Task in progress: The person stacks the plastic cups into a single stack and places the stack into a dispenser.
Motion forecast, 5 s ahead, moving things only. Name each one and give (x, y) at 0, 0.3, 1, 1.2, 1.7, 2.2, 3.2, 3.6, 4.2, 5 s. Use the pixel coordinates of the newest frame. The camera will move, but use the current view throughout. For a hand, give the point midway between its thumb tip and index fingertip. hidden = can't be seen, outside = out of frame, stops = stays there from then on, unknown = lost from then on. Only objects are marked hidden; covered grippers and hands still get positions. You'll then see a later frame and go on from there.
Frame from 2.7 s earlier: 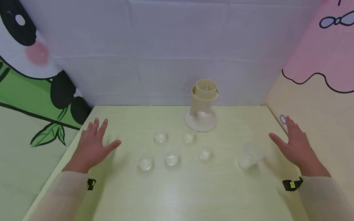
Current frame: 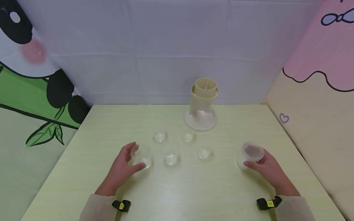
clear plastic cup: (142, 157) (142, 156) (136, 144) (141, 134) (201, 125) (240, 134) (257, 139) (258, 140) (257, 139) (253, 143)
left hand: (136, 152) (139, 153) (133, 139) (139, 131) (196, 131) (235, 132) (254, 137) (254, 138) (254, 136) (249, 140)

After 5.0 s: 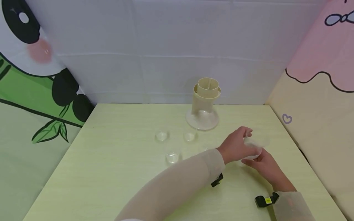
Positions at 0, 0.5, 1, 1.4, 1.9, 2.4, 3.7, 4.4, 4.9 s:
clear plastic cup: (255, 143) (254, 146) (251, 149) (251, 150) stops
left hand: (251, 140) (249, 142) (246, 145) (246, 144) (240, 136) (221, 128) (156, 140) (160, 146) (164, 147)

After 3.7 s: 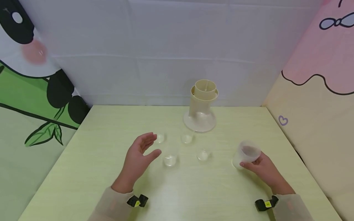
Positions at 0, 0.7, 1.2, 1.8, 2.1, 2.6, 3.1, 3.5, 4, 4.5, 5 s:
clear plastic cup: (170, 157) (170, 157) (171, 155) (171, 153) (170, 152) (174, 151) (188, 148) (205, 144) (224, 136) (239, 133) (248, 138)
left hand: (153, 142) (157, 148) (162, 149) (164, 151) (165, 149) (170, 146) (183, 145) (198, 142) (216, 135) (231, 133) (240, 136)

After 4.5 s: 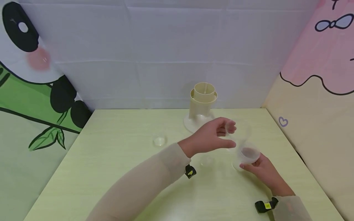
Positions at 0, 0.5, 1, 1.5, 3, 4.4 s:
clear plastic cup: (237, 134) (246, 139) (253, 142) (256, 145) (254, 145) (248, 155)
left hand: (229, 134) (239, 137) (245, 141) (248, 144) (247, 143) (241, 144)

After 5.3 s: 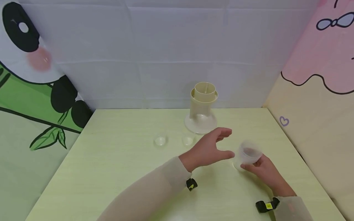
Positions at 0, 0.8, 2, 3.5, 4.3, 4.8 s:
clear plastic cup: hidden (208, 157) (208, 156) (209, 151) (223, 143) (235, 137)
left hand: (228, 142) (203, 139) (201, 150) (203, 148) (216, 141) (228, 136)

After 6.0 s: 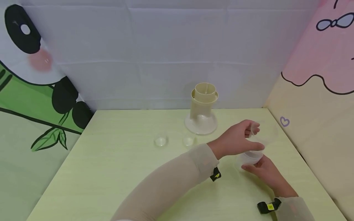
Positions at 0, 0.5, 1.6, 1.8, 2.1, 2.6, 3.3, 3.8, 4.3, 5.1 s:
clear plastic cup: (262, 136) (258, 141) (253, 147) (252, 150) (250, 153) stops
left hand: (256, 136) (253, 141) (247, 145) (246, 146) (241, 147) (237, 144) (210, 124) (180, 115) (153, 121) (143, 127)

